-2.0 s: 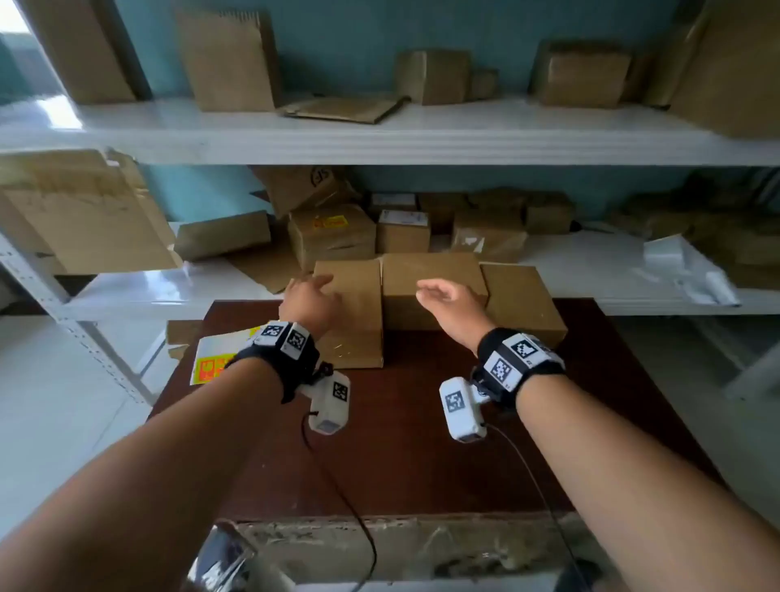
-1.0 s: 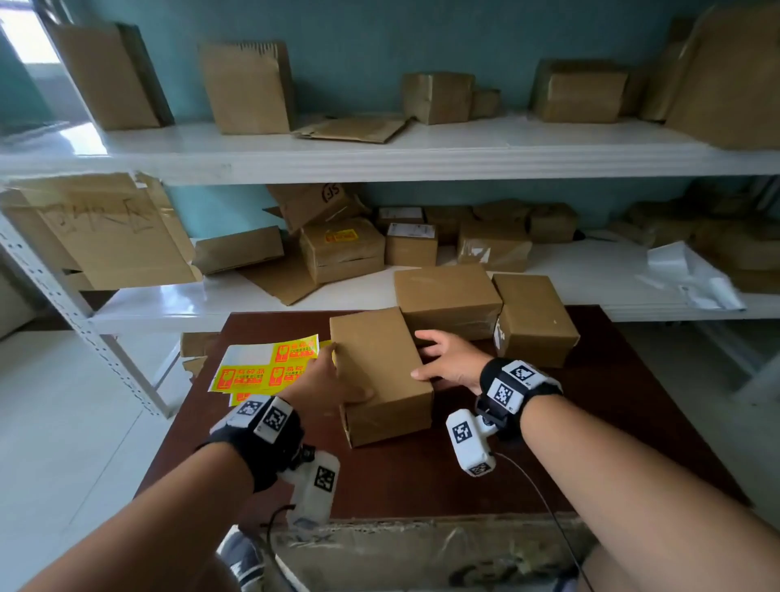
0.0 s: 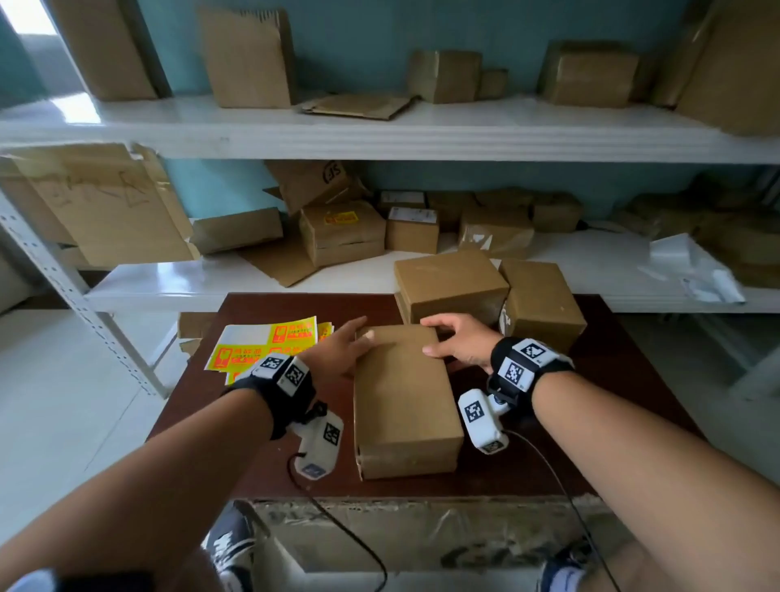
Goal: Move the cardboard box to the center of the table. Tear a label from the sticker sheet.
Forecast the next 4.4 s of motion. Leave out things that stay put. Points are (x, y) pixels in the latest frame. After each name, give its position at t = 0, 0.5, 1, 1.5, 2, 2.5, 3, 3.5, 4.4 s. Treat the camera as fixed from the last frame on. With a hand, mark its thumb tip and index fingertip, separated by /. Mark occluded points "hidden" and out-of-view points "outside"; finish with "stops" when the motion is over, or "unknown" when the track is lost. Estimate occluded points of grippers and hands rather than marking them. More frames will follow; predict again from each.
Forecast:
long brown cardboard box: (406, 399) (393, 382) (399, 368) stops
yellow fragile sticker sheet: (263, 345) (263, 345) (263, 345) (278, 321) (283, 319) (378, 245) (404, 260) (404, 260) (404, 274)
yellow fragile label: (291, 332) (291, 332) hidden hidden hidden hidden (421, 265) (435, 262) (435, 271)
left hand: (373, 332)/(366, 318) (324, 353)/(314, 333) (319, 364)/(305, 328) (323, 363)/(307, 333) (309, 352)/(305, 329) (383, 269)/(378, 248) (389, 271)/(375, 242) (363, 279)/(360, 265) (372, 267)/(370, 250)
right hand: (421, 351)/(417, 322) (417, 349)/(414, 322) (413, 323)/(412, 313) (418, 289)/(413, 285) (411, 289)/(405, 287) (399, 265)/(391, 269) (431, 266)/(425, 271) (444, 260)/(437, 268) (440, 264)/(448, 278)

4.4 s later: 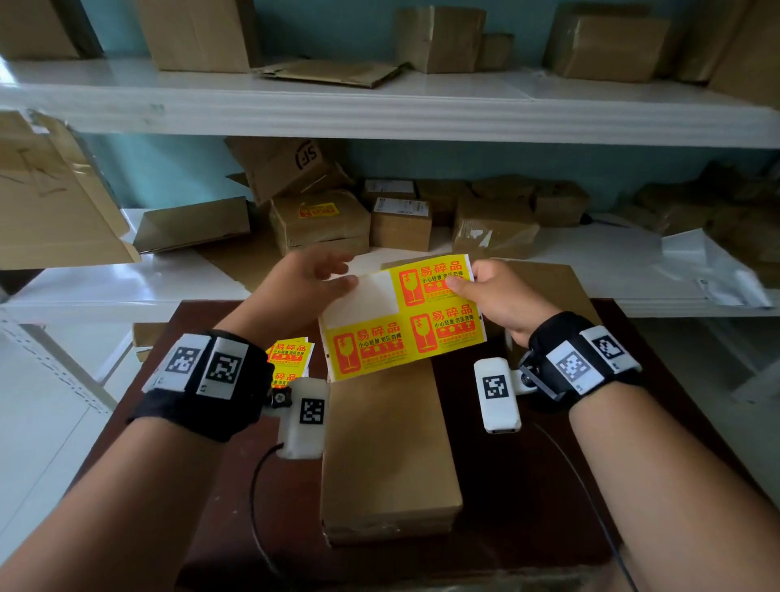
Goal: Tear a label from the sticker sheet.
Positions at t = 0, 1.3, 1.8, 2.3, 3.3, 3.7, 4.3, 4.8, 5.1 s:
yellow fragile sticker sheet: (400, 316) (389, 335) (387, 346) (387, 351) (385, 358) stops
yellow fragile label: (433, 281) (407, 284) (412, 274) (408, 278) (406, 295) stops
left hand: (353, 277)/(351, 253) (373, 289)/(375, 297) (391, 292)/(397, 305) (394, 295)/(398, 305) (396, 294)/(398, 304) (401, 301)/(401, 303) (401, 302)/(399, 305) (397, 302)/(395, 303) (394, 303)/(393, 302)
right hand: (439, 272)/(448, 288) (426, 273)/(432, 277) (399, 300)/(401, 297) (399, 295)/(405, 301) (402, 297)/(402, 301) (406, 297)/(402, 302) (404, 299)/(404, 307) stops

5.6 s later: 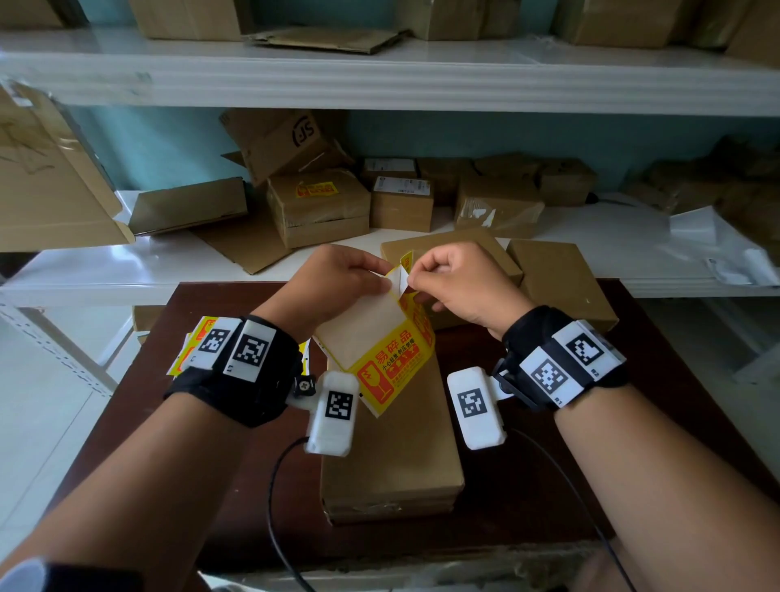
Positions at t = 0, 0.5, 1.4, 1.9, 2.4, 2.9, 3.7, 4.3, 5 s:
yellow fragile sticker sheet: (379, 336) (378, 334) (381, 327) (376, 326) (373, 326) (371, 325) (370, 325) stops
left hand: (387, 281)/(392, 274) (382, 281)/(391, 275) (376, 279)/(385, 272) (370, 279)/(378, 272) (369, 279)/(377, 272) (366, 281)/(376, 273) (362, 283)/(370, 274) (356, 284)/(366, 277) (352, 282)/(362, 274)
right hand: (411, 277)/(408, 284) (414, 275)/(412, 283) (422, 271)/(421, 281) (420, 272)/(420, 282) (421, 274)/(422, 283) (425, 275)/(424, 284) (429, 276)/(427, 284) (431, 275)/(430, 283) (425, 277)/(424, 286)

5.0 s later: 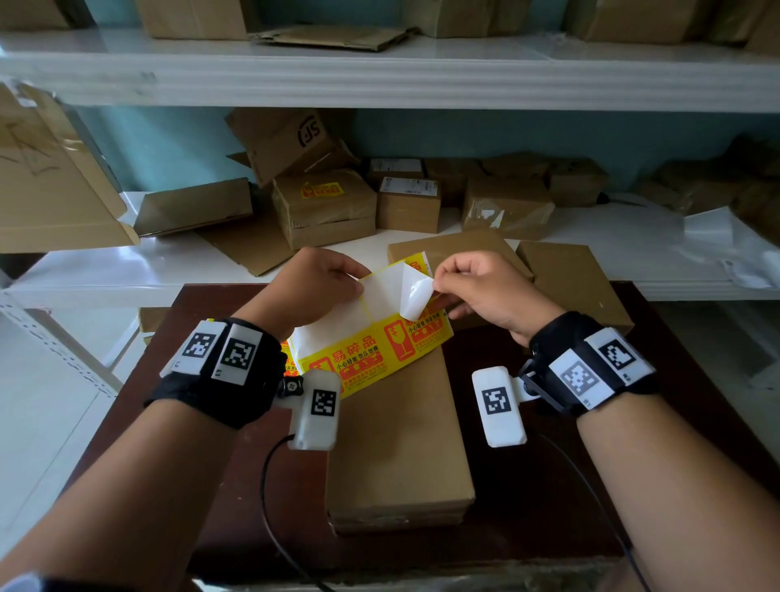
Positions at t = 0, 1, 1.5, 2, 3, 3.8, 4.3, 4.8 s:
yellow fragile sticker sheet: (370, 328) (367, 331) (363, 331) (360, 330) (355, 326) stops
yellow fragile label: (416, 287) (418, 293) (419, 292) (422, 291) (425, 287) (428, 283) (435, 279) (438, 277)
left hand: (358, 285)/(369, 277) (356, 290)/(368, 283) (354, 289)/(364, 283) (349, 288)/(360, 280) (343, 288)/(355, 280) stops
right hand: (433, 280)/(433, 290) (439, 285)/(438, 292) (442, 286)/(442, 293) (449, 287)/(446, 294) (457, 289)/(454, 296) (464, 286)/(459, 293) (474, 269)/(467, 279) (477, 265)/(470, 274)

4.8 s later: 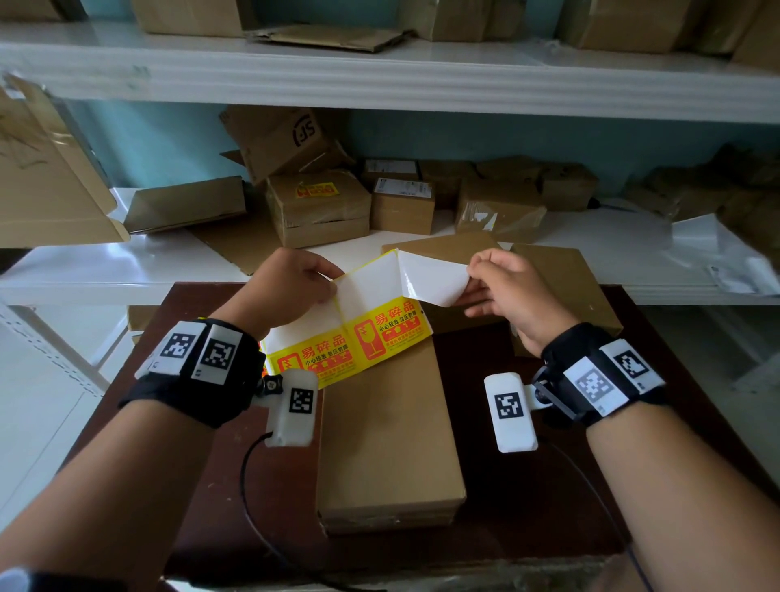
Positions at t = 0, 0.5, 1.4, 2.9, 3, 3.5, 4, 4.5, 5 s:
yellow fragile sticker sheet: (346, 321) (342, 320) (332, 312) (326, 362) stops
yellow fragile label: (431, 278) (434, 278) (439, 279) (419, 290) (417, 288) (412, 267) (406, 267) (401, 271) (408, 281)
left hand: (332, 287)/(343, 280) (325, 286)/(336, 278) (312, 281)/(321, 274) (413, 324)/(415, 283) (415, 322)/(414, 280) (428, 304)/(406, 280) (398, 267)/(398, 270) (379, 275)/(380, 284) (383, 301)/(383, 300)
right hand: (470, 266)/(464, 275) (473, 267)/(465, 273) (478, 262)/(470, 267) (447, 272)/(440, 278) (440, 268)/(433, 274) (410, 266)/(416, 264) (413, 265)/(405, 271) (419, 266)/(434, 266) (434, 268)/(433, 276)

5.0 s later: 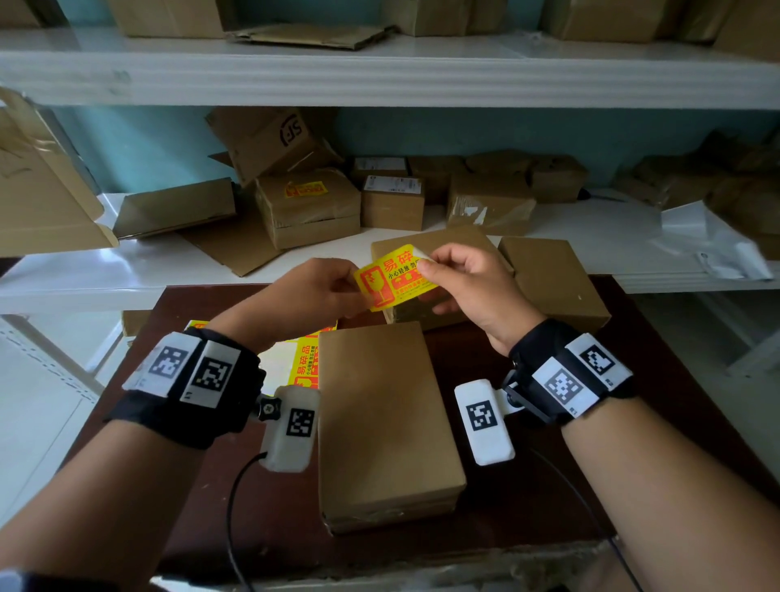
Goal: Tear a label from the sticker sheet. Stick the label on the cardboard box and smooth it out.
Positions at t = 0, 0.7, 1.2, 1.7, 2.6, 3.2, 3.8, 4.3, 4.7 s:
long brown cardboard box: (389, 425) (401, 419) (414, 377) (412, 387) stops
yellow fragile label: (395, 277) (418, 259) (430, 284) (419, 307) (407, 313) (409, 325) (415, 313) (408, 318) (401, 333)
left hand: (370, 297)/(370, 297) (359, 371)/(361, 319) (358, 362)/(343, 330) (396, 315)/(413, 299) (385, 328)/(385, 273) (385, 311)/(395, 306) (377, 312)/(389, 314) (381, 326)/(383, 327) (374, 348)/(373, 317)
right hand: (420, 263)/(419, 271) (433, 273)/(434, 269) (447, 298)/(449, 298) (425, 317)/(440, 320) (422, 319)/(428, 322) (430, 321)/(428, 325) (422, 295)/(432, 316) (424, 300)/(433, 326) (424, 332)/(434, 344)

